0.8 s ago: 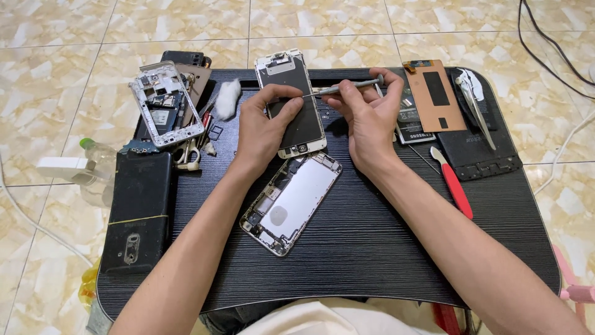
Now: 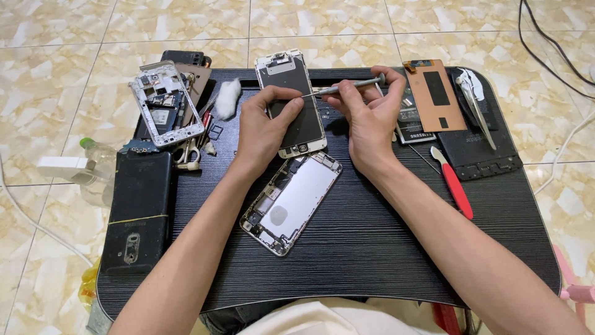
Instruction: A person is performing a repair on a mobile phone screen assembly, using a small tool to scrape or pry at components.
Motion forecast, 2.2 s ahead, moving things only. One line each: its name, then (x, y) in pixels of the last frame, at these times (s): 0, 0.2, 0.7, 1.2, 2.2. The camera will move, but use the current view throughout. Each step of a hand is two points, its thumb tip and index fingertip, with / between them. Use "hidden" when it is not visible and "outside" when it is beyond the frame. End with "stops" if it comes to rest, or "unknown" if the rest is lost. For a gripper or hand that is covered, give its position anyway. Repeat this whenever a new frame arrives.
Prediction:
white-framed phone screen assembly: (291, 102) (290, 102) (290, 104) (290, 105) (279, 101)
left hand: (301, 102)/(300, 95) (299, 101)/(299, 93) (297, 106)/(297, 102) (302, 108)/(295, 96) (277, 99)/(240, 63)
right hand: (347, 82)/(377, 68) (345, 80)/(378, 66) (336, 89)/(371, 60) (336, 87)/(369, 64) (349, 88)/(377, 58)

